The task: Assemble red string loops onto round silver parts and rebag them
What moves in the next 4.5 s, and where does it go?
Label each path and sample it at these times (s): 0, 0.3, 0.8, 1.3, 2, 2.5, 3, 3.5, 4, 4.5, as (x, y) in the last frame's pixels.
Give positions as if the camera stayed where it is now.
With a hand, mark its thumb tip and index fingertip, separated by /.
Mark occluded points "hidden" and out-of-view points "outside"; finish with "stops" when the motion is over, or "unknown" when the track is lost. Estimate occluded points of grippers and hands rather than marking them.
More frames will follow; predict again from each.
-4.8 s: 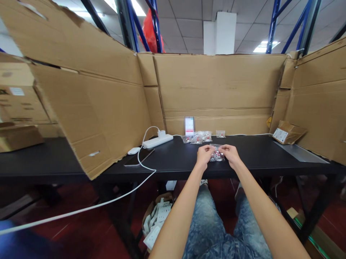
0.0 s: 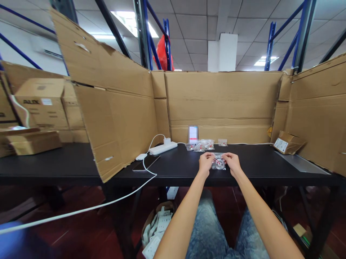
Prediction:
clear bag of silver parts with red loops: (218, 162) (219, 161) (218, 159) (209, 148) (205, 142) stops
right hand: (222, 155)/(222, 156) (221, 155)/(221, 156) (221, 155)/(221, 155) (229, 154)/(228, 154) (221, 147)/(221, 144) (216, 148)/(214, 145) (215, 149)/(214, 144) (221, 151)/(221, 146) stops

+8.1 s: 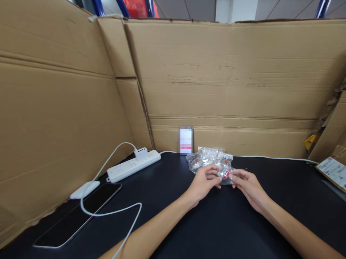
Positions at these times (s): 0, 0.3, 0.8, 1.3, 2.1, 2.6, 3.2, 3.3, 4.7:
clear zip bag: (227, 176) (227, 181) (210, 169) (226, 184) (242, 177) (248, 175) stops
round silver disc: hidden hidden (244, 173) hidden hidden (259, 167) (249, 173) (249, 173) (221, 180)
left hand: (226, 179)/(223, 172) (226, 175)/(224, 179) (213, 168)/(206, 160) (220, 173)/(215, 174) (221, 177)/(222, 173) (219, 184)/(220, 170) (228, 175)/(227, 168) (225, 174)/(224, 168) (230, 181)/(224, 178)
right hand: (230, 176)/(229, 176) (232, 174)/(230, 176) (242, 167)/(243, 172) (234, 170)/(237, 174) (248, 169)/(251, 173) (254, 168)/(254, 165) (245, 174)/(243, 173) (246, 174)/(244, 172) (225, 190)/(224, 184)

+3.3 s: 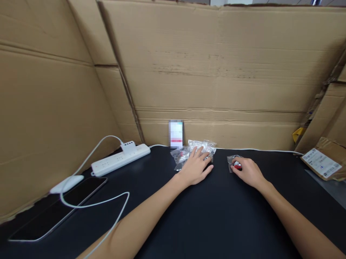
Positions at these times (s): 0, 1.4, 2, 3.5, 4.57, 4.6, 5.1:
round silver disc: (237, 165) (207, 172) (206, 181) (206, 178) hidden hidden (207, 181)
round silver disc: hidden (216, 176) (217, 180) (207, 186) hidden hidden (214, 180)
left hand: (214, 167)/(213, 161) (216, 173)/(212, 170) (209, 178)/(209, 176) (208, 181)/(211, 180) (220, 187)/(222, 178) (220, 187)/(222, 178) (218, 189)/(222, 174)
right hand: (234, 166)/(232, 164) (211, 181)/(211, 176) (216, 179)/(217, 179) (213, 182)/(212, 185) (220, 178)/(220, 182) (220, 177)/(220, 182) (224, 177)/(227, 178)

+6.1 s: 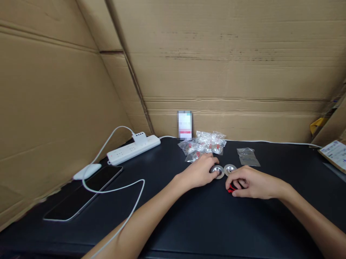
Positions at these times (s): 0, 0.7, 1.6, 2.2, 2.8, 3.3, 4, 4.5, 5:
round silver disc: (217, 171) (218, 163) (222, 161) (227, 161) (228, 162) (228, 161) (224, 161) (228, 162) (215, 159)
red string loop: (231, 189) (232, 162) (230, 160) (235, 162) (236, 161) (233, 161) (230, 164) (229, 163) (224, 165)
left hand: (220, 172)/(221, 165) (217, 160)/(217, 159) (225, 160)/(221, 159) (232, 165)/(226, 161) (234, 168)/(227, 161) (231, 164)/(228, 159) (226, 166)/(224, 162) (224, 156)/(224, 160) (218, 159)/(218, 161)
right hand: (233, 195)/(229, 194) (233, 162)/(234, 162) (234, 160)/(229, 160) (230, 164)/(228, 162) (233, 161)/(229, 164) (233, 161)/(228, 161) (227, 168)/(226, 164) (228, 168)/(227, 156) (231, 171)/(227, 171)

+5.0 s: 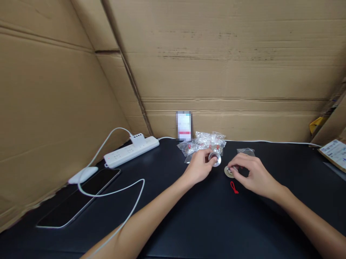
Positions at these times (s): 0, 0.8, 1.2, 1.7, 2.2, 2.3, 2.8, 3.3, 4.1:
round silver disc: (215, 159) (218, 168) (219, 166) hidden hidden hidden hidden hidden hidden
round silver disc: (230, 171) (230, 171) (230, 171) (234, 176) (223, 162) (224, 163) (228, 162) (229, 162) (232, 160)
red string loop: (225, 165) (217, 169) hidden hidden hidden hidden hidden hidden hidden
red string loop: (234, 188) (234, 160) (229, 165) (230, 160) (234, 157) (230, 158) (233, 162) (235, 164) (237, 160)
left hand: (219, 159)/(219, 161) (217, 161)/(218, 159) (228, 173)/(228, 169) (235, 179)/(233, 173) (223, 161)/(225, 163) (224, 160)/(226, 165) (231, 162)/(232, 163) (233, 167)/(240, 163) (234, 163)/(235, 159)
right hand: (232, 171)/(228, 171) (236, 162)/(237, 166) (234, 167)/(232, 171) (235, 162)/(231, 162) (235, 160)/(230, 156) (235, 161)/(229, 158) (234, 164)/(231, 165) (234, 164)/(232, 167) (235, 162)/(232, 164)

